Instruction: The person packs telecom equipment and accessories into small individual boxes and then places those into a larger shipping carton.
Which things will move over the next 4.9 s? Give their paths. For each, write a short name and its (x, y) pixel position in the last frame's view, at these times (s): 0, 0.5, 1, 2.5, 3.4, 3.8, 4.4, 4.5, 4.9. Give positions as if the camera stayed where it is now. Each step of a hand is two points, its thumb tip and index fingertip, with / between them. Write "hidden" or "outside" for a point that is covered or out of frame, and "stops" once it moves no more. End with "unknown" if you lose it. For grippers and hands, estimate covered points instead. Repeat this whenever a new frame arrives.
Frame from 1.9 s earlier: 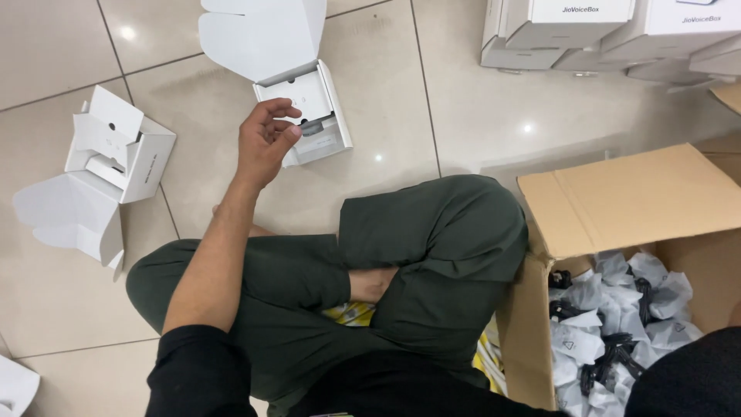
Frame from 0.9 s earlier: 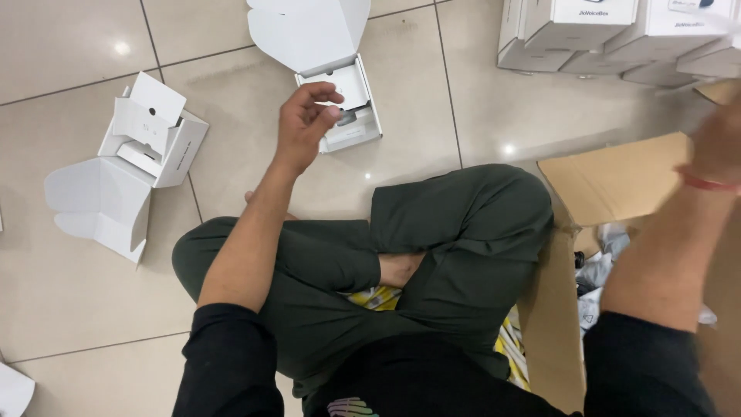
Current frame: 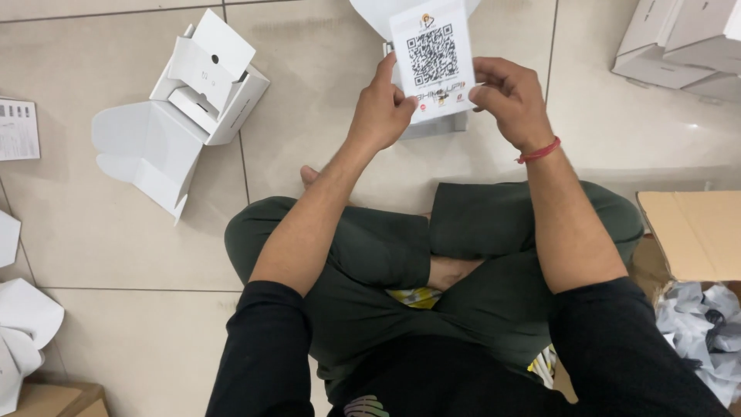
white JioVoiceBox box: (431, 123) (431, 123) (429, 84) (428, 111) (440, 82) (437, 93) (438, 108) (443, 105) (440, 84)
white QR code faceplate: (433, 60) (424, 85) (425, 91) (421, 127) hidden hidden hidden hidden hidden
left hand: (413, 95)/(393, 50) (404, 113)/(391, 68) (408, 110)/(400, 79) (384, 97)/(383, 41) (420, 91)/(410, 39) (412, 104)/(410, 47) (412, 100)/(401, 57) (413, 102)/(401, 58) (417, 95)/(389, 45)
right hand: (478, 90)/(470, 60) (446, 99)/(451, 77) (441, 96)/(449, 53) (479, 80)/(475, 36) (448, 87)/(463, 35) (480, 98)/(479, 44) (461, 105)/(474, 54) (460, 107)/(479, 44) (456, 93)/(494, 33)

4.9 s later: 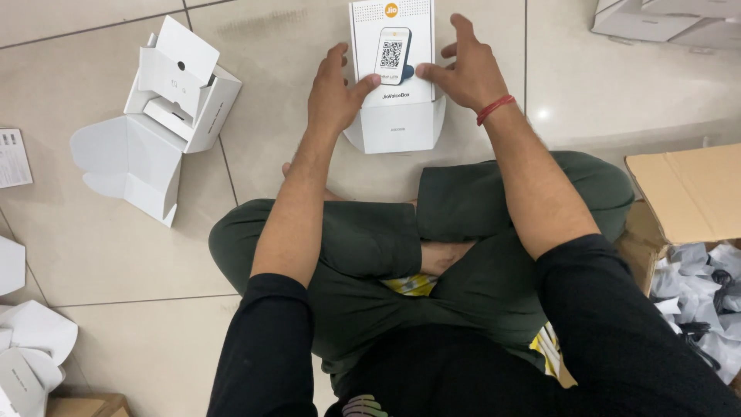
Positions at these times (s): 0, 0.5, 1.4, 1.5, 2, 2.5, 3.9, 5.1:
white JioVoiceBox box: (394, 75) (391, 75) (393, 73) (394, 72) (395, 72) (389, 62) (422, 41) hidden
left hand: (380, 87)/(346, 39) (369, 75)/(360, 82) (371, 76)/(362, 81) (371, 77)/(362, 80) (373, 76)/(362, 77) (374, 77)/(353, 58) (378, 125)/(405, 61) (421, 107)/(439, 39)
right hand: (420, 81)/(452, 15) (409, 129)/(429, 89) (408, 126)/(429, 97) (408, 127)/(433, 102) (407, 130)/(424, 101) (417, 119)/(433, 79) (397, 102)/(451, 27) unknown

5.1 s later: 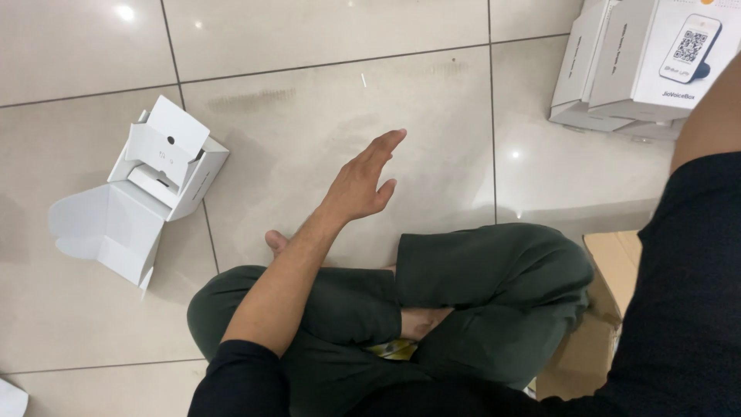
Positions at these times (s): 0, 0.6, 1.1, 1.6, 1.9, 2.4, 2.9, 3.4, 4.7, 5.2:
white JioVoiceBox box: (166, 171) (166, 171) (166, 171) (146, 179) (198, 144) (371, 166) (360, 161) (356, 163) (366, 153) (361, 162)
left hand: (390, 184)/(405, 132) (398, 181)/(405, 134) (386, 187)/(396, 142) (213, 158)/(191, 138) (222, 174)/(216, 168) (323, 184)/(343, 175) (338, 215)/(343, 159) (335, 200)/(332, 152) (381, 230)/(379, 203) (354, 214)/(362, 190)

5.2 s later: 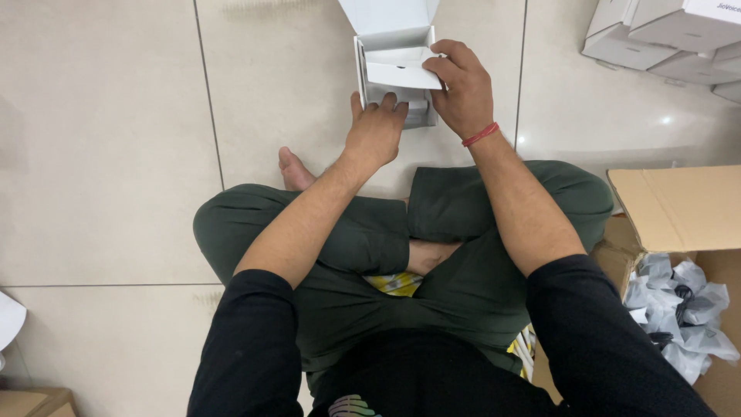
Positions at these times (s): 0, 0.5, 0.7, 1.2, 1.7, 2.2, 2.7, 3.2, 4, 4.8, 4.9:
white JioVoiceBox box: (397, 76) (402, 77) (403, 74) (402, 79) (398, 91) (398, 92) (404, 77) (406, 75) (417, 69) stops
plastic-wrapped power adapter: hidden hidden hidden hidden hidden hidden hidden hidden hidden (732, 261) outside
left hand: (387, 135)/(397, 108) (387, 131)/(401, 119) (388, 105)/(383, 95) (370, 97)/(371, 48) (376, 80)/(364, 59) (380, 85)/(356, 29) (369, 109)/(366, 34) (382, 114)/(369, 30) (692, 284)/(717, 276) (651, 291)/(655, 287) (680, 293)/(683, 282)
right hand: (432, 79)/(426, 66) (442, 72)/(433, 52) (444, 73)/(435, 54) (438, 70)/(444, 34) (426, 76)/(432, 64) (422, 82)/(430, 38) (425, 114)/(453, 32) (422, 111)/(458, 40) outside outside outside

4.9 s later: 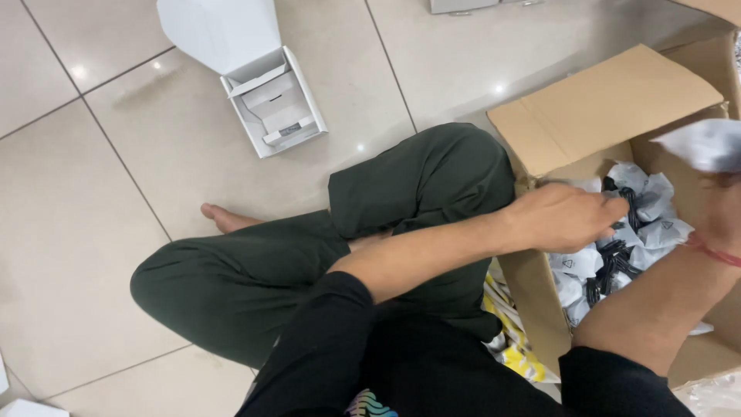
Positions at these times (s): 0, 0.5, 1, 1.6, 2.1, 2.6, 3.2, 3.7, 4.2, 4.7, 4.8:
white JioVoiceBox box: (273, 102) (273, 102) (273, 102) (275, 114) (270, 112) (265, 115) (274, 114) (273, 113) (283, 121) (284, 132) (283, 130)
plastic-wrapped power adapter: (704, 145) (284, 85) (276, 129) (286, 129) (277, 124) (274, 126) (284, 128) hidden hidden hidden hidden
left hand: (574, 227)/(577, 214) (250, 128)/(239, 123) (259, 133)/(251, 122) (271, 150)/(253, 119) (275, 144)/(249, 113) (260, 129)/(215, 95) (267, 151)/(241, 101) (255, 139)/(247, 106) (257, 111)/(229, 97) (252, 123)/(253, 114) (261, 132)/(254, 114)
right hand: (703, 151)/(702, 149) (294, 88)/(299, 64) (289, 131)/(289, 127) (302, 131)/(310, 133) (297, 118)/(282, 103) (287, 111)/(274, 77) (320, 130)/(269, 79) (298, 139)/(270, 96) (310, 134)/(284, 105) (303, 156)/(297, 137) (305, 152)/(300, 133)

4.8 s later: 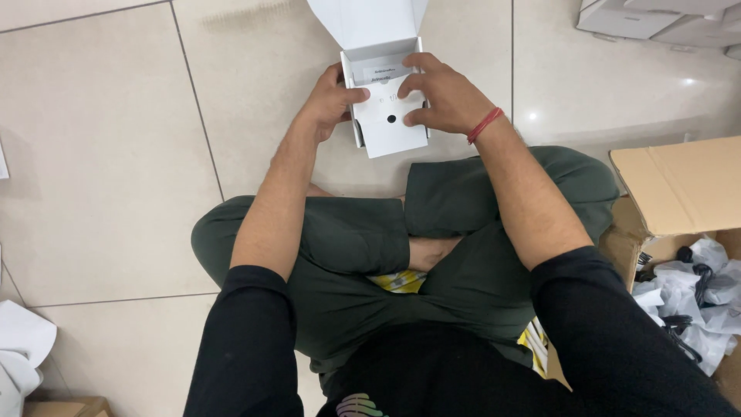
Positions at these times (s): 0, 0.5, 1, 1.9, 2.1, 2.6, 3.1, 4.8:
white JioVoiceBox box: (387, 93) (386, 91) (387, 86) (388, 74) (388, 70) (380, 62) (388, 58) (426, 38)
large brown cardboard carton: (681, 262) (681, 262) (681, 262) (681, 262) (681, 262) (681, 262) (681, 262) outside
left hand: (366, 88)/(355, 66) (362, 82)/(342, 56) (369, 133)/(361, 66) (372, 105)/(342, 42) (364, 98)/(346, 61) (360, 101)/(367, 89) (363, 93)/(364, 82) (708, 202)/(737, 180)
right hand: (408, 124)/(407, 101) (401, 125)/(403, 78) (409, 132)/(393, 83) (418, 98)/(430, 23) (419, 90)/(431, 55) (419, 85)/(407, 66) (415, 81)/(430, 23) unknown

